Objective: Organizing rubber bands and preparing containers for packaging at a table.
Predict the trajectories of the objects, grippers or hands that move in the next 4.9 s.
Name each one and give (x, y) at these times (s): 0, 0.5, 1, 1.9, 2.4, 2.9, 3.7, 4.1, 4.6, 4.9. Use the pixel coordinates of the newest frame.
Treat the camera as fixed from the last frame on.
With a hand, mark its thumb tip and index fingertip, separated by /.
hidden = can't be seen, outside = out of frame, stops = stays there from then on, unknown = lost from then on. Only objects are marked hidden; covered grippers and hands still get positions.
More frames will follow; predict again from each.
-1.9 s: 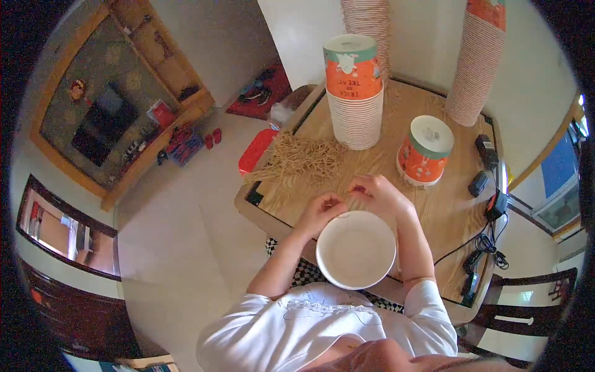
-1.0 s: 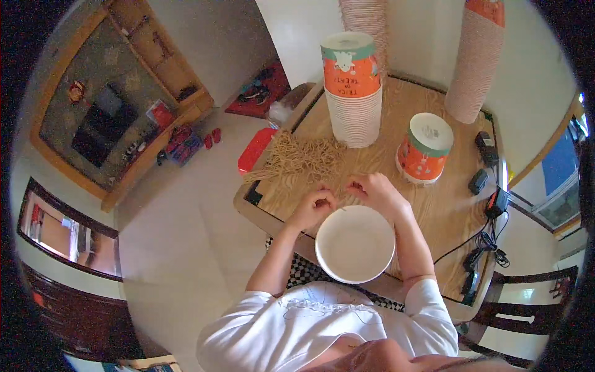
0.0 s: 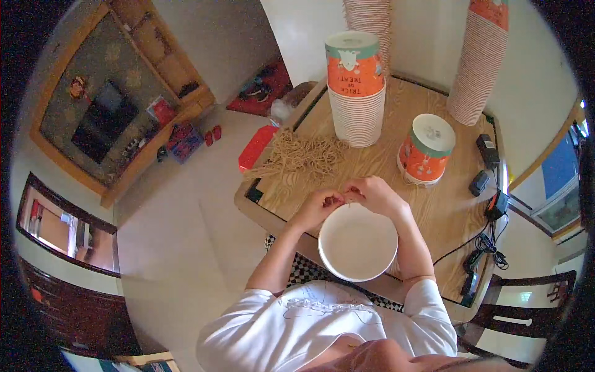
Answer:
right hand: (349, 195)/(349, 193) (351, 201)/(347, 197) (349, 193)/(349, 189) (348, 198)/(348, 194) (348, 199)/(347, 193) (346, 196)/(348, 191) (345, 200)/(346, 193) (345, 202)/(346, 194) stops

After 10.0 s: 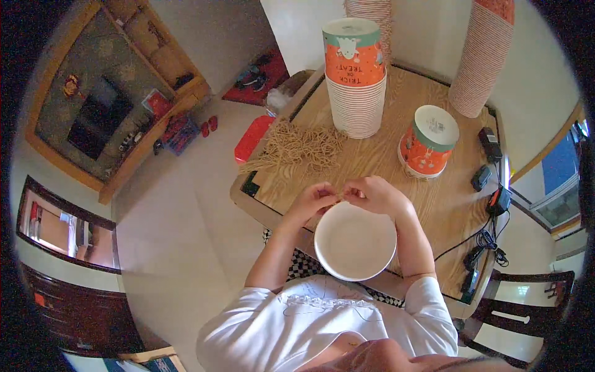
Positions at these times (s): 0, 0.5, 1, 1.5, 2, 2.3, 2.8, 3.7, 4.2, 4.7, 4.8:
left hand: (337, 199)/(337, 196) (339, 199)/(339, 196) (337, 198)/(337, 194) (333, 197)/(333, 196) (334, 198)/(334, 198) (332, 189)/(333, 189) (331, 190)/(332, 191) (336, 191)/(336, 191) (336, 191)/(336, 190) (332, 186)/(331, 189) (333, 185)/(333, 188)

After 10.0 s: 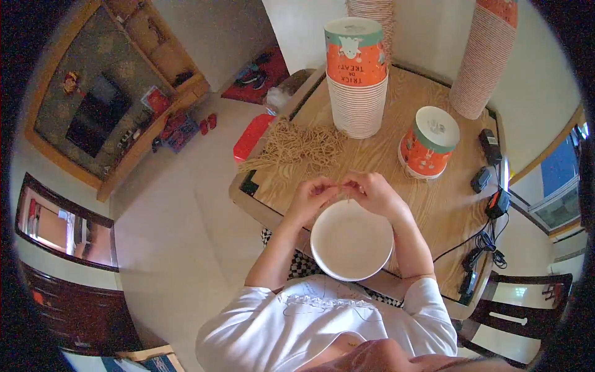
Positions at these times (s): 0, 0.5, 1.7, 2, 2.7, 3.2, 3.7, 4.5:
left hand: (336, 189)/(336, 188) (336, 190)/(335, 187) (338, 191)/(337, 186) (338, 191)/(337, 186) (329, 180)/(333, 180) (325, 175)/(334, 176) (331, 184)/(332, 183) (332, 189)/(330, 186)

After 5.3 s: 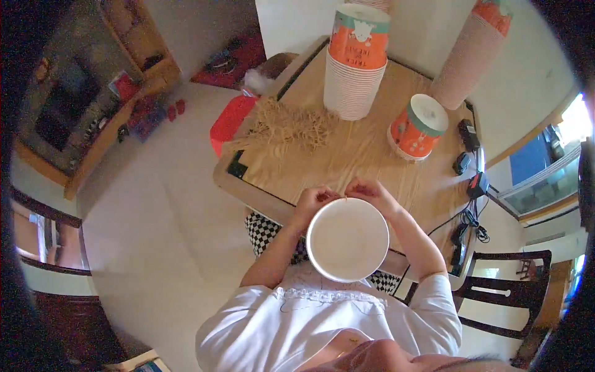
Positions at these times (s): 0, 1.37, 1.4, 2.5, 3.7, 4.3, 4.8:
paper bucket with white interior: (348, 240) (338, 241) (338, 241) (345, 247) (340, 194) (329, 196) (331, 193)
piece of tan twine: (344, 194) (341, 208) (340, 208) (314, 172) (316, 225) (297, 220) (306, 220)
left hand: (339, 197)/(337, 198) (337, 200)/(335, 199) (333, 199)/(331, 198) (267, 165)/(283, 165) (332, 177)/(331, 174) (313, 168)/(314, 157) (354, 177)/(352, 171)
right hand: (349, 193)/(347, 195) (347, 225)/(348, 222) (348, 225)/(349, 222) (358, 185)/(355, 180) (353, 192)/(356, 162) (358, 188)/(356, 183) (366, 177)/(366, 170)

